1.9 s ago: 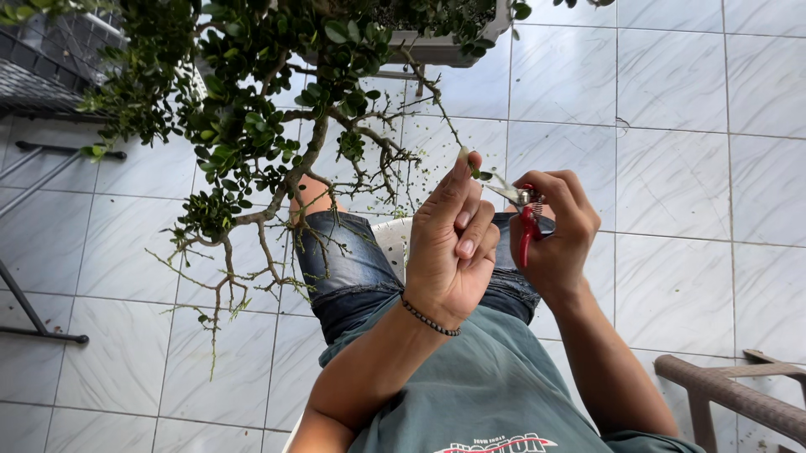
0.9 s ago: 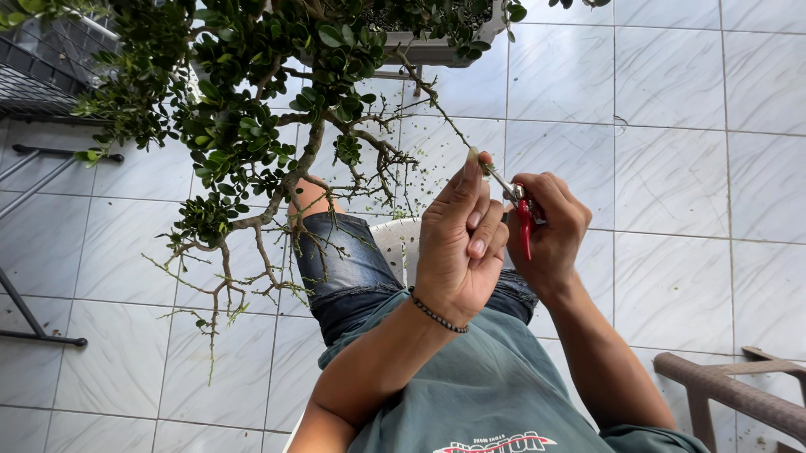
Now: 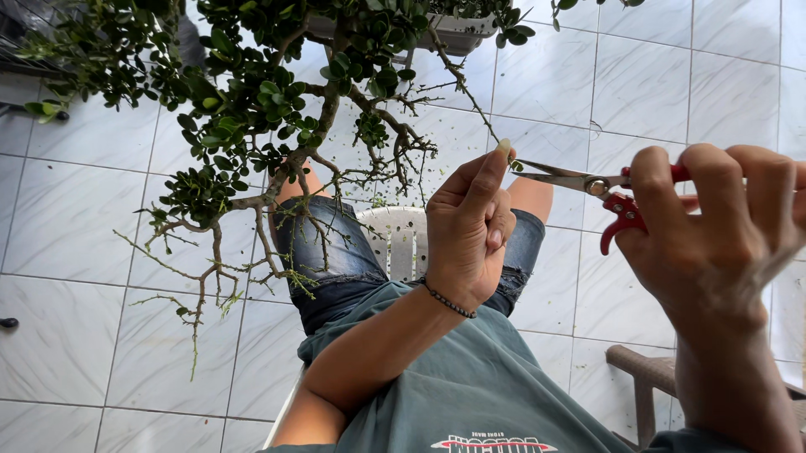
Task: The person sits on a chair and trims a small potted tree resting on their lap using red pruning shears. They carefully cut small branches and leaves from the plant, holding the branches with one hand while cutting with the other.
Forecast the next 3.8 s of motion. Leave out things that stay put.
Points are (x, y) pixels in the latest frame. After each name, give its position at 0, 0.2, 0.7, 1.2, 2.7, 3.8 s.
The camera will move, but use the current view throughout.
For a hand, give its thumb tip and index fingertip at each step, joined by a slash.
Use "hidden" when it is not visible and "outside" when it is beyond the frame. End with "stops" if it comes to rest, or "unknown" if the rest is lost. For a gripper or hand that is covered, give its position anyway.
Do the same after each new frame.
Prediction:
red pruning shears: (609, 191) (603, 190) (604, 191) (645, 220) (485, 216) (485, 210)
left hand: (499, 161)/(509, 160) (501, 160)/(502, 176) (504, 158)/(501, 179) (577, 294)/(558, 280) (440, 301)/(416, 312) (381, 248)/(383, 252)
right hand: (652, 151)/(654, 171) (672, 168)/(647, 173) (680, 176)/(658, 178) (610, 222)/(609, 215) (517, 216)/(493, 202) (559, 198)/(535, 199)

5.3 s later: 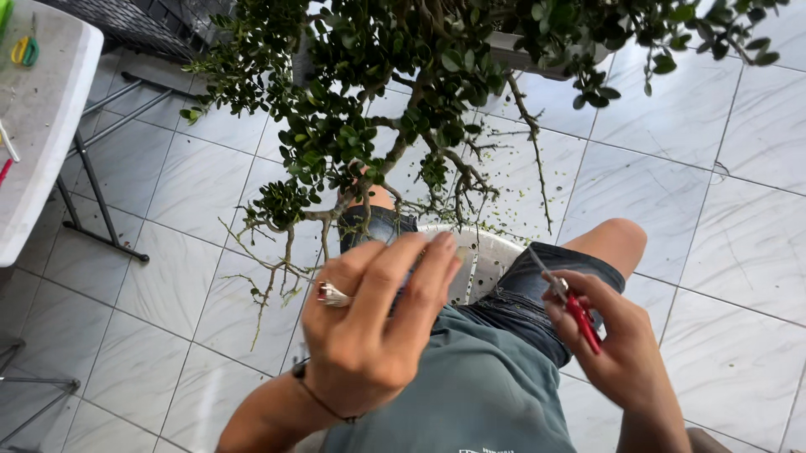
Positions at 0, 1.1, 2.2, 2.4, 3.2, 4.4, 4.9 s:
red pruning shears: (568, 299) (499, 236) (532, 206) (528, 206) (578, 265) (509, 207) (517, 218)
left hand: (455, 255)/(444, 240) (426, 188)/(425, 175) (405, 193)/(421, 178) (408, 193)/(422, 180) (451, 187)/(432, 165) (433, 184)/(432, 173) (433, 185)/(432, 173)
right hand: (553, 310)/(550, 281) (512, 232)/(504, 212) (570, 195)/(543, 174) (583, 208)/(542, 181) (573, 290)/(569, 256) (528, 204)/(514, 180) (515, 224)/(511, 201)

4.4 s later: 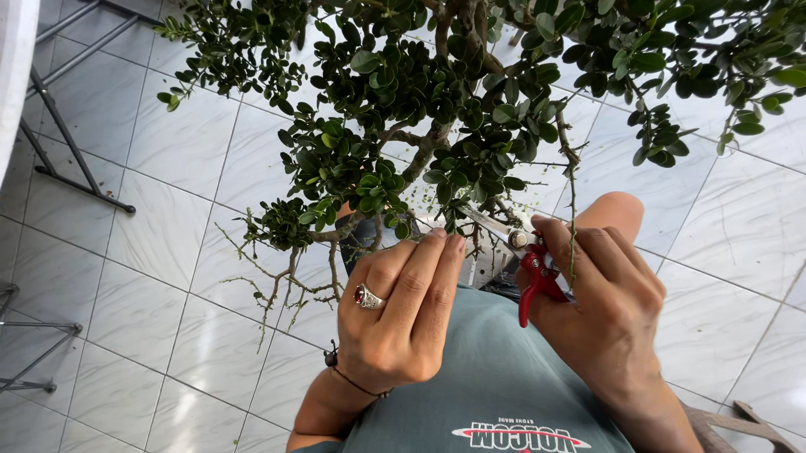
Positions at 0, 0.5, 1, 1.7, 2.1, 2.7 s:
right hand: (549, 245)/(538, 223) (532, 266)/(531, 240) (540, 267)/(530, 231) (535, 268)/(526, 231) (527, 258)/(524, 234) (545, 249)/(538, 220)

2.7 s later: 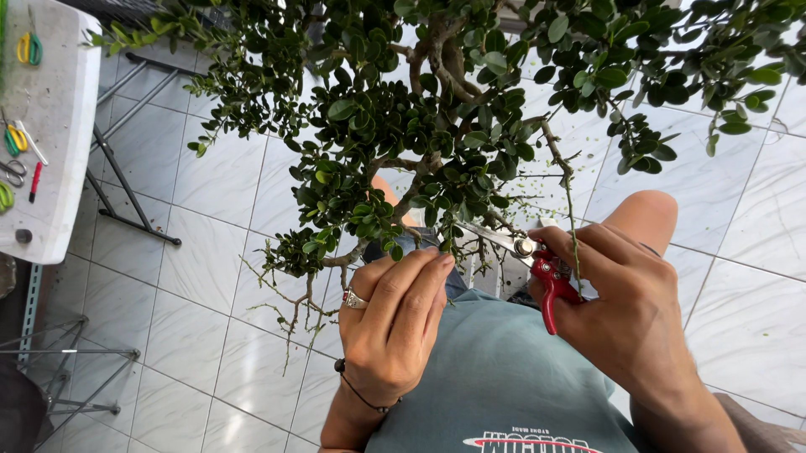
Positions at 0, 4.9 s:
red pruning shears: (535, 254) (478, 316)
left hand: (443, 260)/(446, 258) (446, 288)/(455, 262)
right hand: (545, 261)/(533, 233) (525, 260)/(546, 310)

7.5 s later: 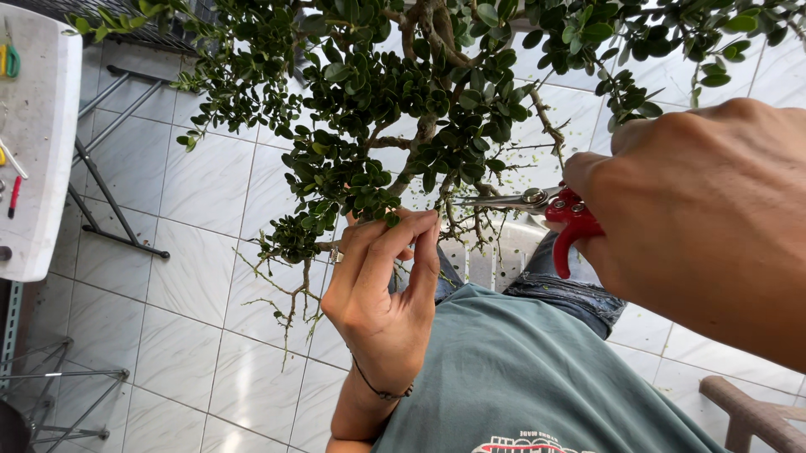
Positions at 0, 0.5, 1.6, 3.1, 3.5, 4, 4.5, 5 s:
red pruning shears: (552, 204) (545, 238) (539, 299) (520, 268) (517, 266) (533, 269) (533, 254) (527, 258)
left hand: (432, 218)/(427, 215) (428, 232)/(426, 219) (435, 231)/(426, 213) (431, 227)/(423, 208) (437, 227)/(432, 218) (437, 238)/(429, 224) (443, 234)/(436, 220) (436, 238)/(434, 221)
right hand: (605, 217)/(637, 213) (596, 261)/(580, 219) (527, 307)/(543, 282) (496, 279)/(512, 285) (492, 277)/(512, 295) (505, 281)/(525, 265) (515, 257)/(530, 238) (517, 258)/(528, 245)

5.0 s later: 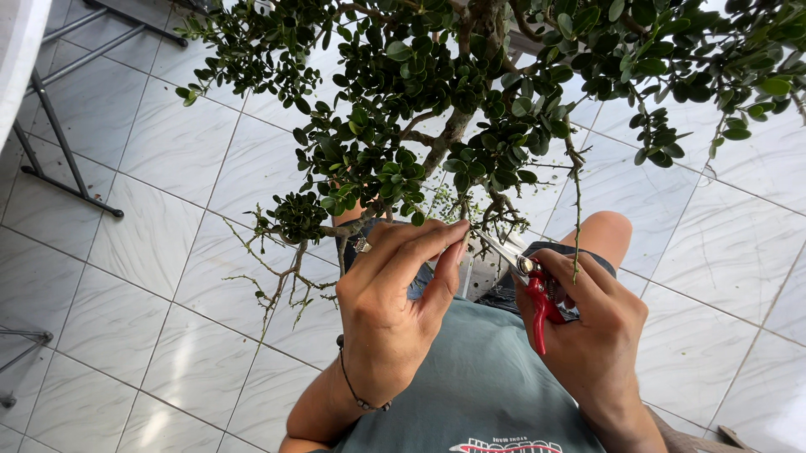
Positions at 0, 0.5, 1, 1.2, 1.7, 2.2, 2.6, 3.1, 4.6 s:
red pruning shears: (530, 274) (528, 289) (523, 286) (524, 289) (525, 282) (521, 272) (516, 268) (516, 266) (586, 273)
left hand: (459, 242)/(462, 225) (461, 243)/(468, 224) (461, 243)/(467, 227) (462, 244)/(465, 229) (460, 240)/(463, 224) (443, 228)/(451, 201) (448, 229)/(460, 197) (450, 230)/(461, 200) (398, 281)/(401, 308)
right hand: (519, 273)/(533, 262) (505, 295)/(519, 283) (501, 293)/(507, 289) (501, 294)/(510, 292) (503, 288)/(516, 273) (503, 278)/(525, 264) (502, 273)/(517, 262) (499, 272)/(513, 267) (575, 273)/(597, 270)

